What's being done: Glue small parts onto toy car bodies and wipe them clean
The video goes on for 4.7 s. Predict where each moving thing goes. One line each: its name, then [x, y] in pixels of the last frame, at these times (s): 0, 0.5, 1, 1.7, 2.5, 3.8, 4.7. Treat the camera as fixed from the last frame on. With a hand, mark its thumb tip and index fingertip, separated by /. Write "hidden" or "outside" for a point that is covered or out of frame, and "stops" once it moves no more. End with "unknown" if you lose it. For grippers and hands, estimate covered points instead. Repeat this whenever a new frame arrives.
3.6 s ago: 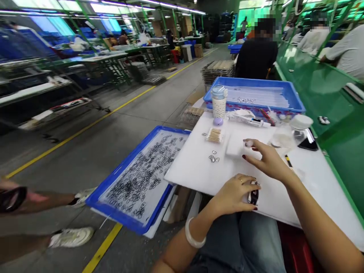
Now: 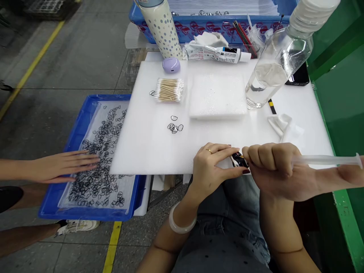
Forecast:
clear glue syringe: [315, 160] [318, 164] [318, 167] [302, 118] [247, 88] stops
white wiping cloth: [284, 128] [284, 128] [284, 128] [284, 128] [288, 137] [254, 205] outside
left hand: [249, 169]/[239, 150] [248, 169]/[240, 151] [248, 167]/[240, 151] [249, 174]/[239, 152] [234, 162]/[239, 149] [296, 218]/[278, 155] [175, 115]/[175, 119]
right hand: outside/[288, 174] [316, 164]/[288, 176] [303, 167]/[285, 179] unknown

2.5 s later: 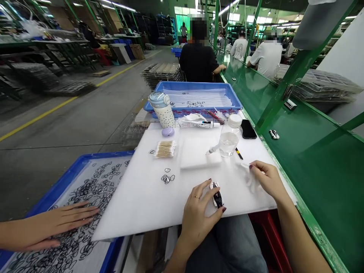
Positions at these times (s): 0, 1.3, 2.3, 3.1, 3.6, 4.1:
white wiping cloth: [249, 174] [232, 234] [278, 149] [271, 142] [266, 142] [282, 128]
clear bottle with white cap: [230, 136] [230, 136] [230, 136] [258, 133] [259, 133] [256, 136]
left hand: [217, 203]/[219, 189] [241, 224]/[234, 188] [167, 168]/[167, 171] unknown
right hand: [248, 167]/[247, 172] [250, 207]/[247, 221] [280, 133]/[280, 138] [280, 123]/[275, 127] [276, 130]/[271, 131] [284, 122]/[278, 125]

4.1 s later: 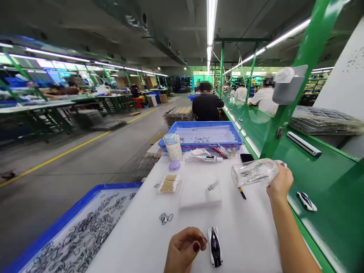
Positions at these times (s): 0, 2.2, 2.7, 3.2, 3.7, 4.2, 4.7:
white wiping cloth: [280, 165] hidden hidden [263, 260] [237, 244] [232, 245] [232, 244]
clear bottle with white cap: [256, 173] [231, 170] stops
small black ring part: hidden [212, 237] [188, 245] [193, 245] [208, 250] [215, 248] hidden
left hand: [200, 239]/[203, 239] [210, 240]/[215, 231] [191, 248]/[190, 243] [196, 249]/[196, 240] [207, 248]/[209, 244] [217, 251]/[216, 243] [213, 251]/[213, 239]

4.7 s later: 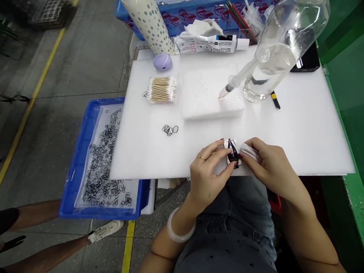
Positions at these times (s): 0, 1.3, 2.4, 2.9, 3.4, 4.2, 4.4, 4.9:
black and white toy car: [232, 152] [232, 152] [234, 156] outside outside hidden hidden hidden
black and white toy car: hidden hidden outside outside outside [233, 157] [239, 150] [240, 150]
clear glue syringe: [242, 75] [242, 75] [242, 75] [242, 75] [242, 75] [246, 66] hidden [325, 139]
white wiping cloth: [250, 152] [254, 154] [309, 114] stops
left hand: [232, 159]/[232, 151] [236, 164]/[241, 145] [218, 157]/[218, 135] unknown
right hand: [242, 153]/[244, 156] [241, 153]/[243, 156] [261, 136]/[272, 118] outside outside [223, 95]/[221, 104] unknown

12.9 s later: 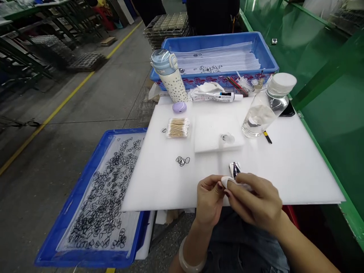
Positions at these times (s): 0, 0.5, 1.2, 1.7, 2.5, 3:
black and white toy car: [235, 170] [235, 170] [238, 174] [238, 174] [238, 175] [240, 182]
white wiping cloth: [229, 182] [257, 178] [252, 178] [252, 177] [252, 178] [254, 187]
small black ring part: [221, 186] [231, 184] [238, 179] [237, 180] hidden hidden
left hand: [225, 183]/[224, 180] [233, 186]/[232, 180] [238, 181]/[237, 170] [235, 180]/[235, 180] [236, 179]/[234, 170] [239, 185]/[241, 172]
right hand: [237, 189]/[231, 185] [258, 178]/[253, 178] [248, 176]/[244, 175] [248, 175]/[244, 174] [248, 176]/[245, 175] [253, 189]/[251, 185]

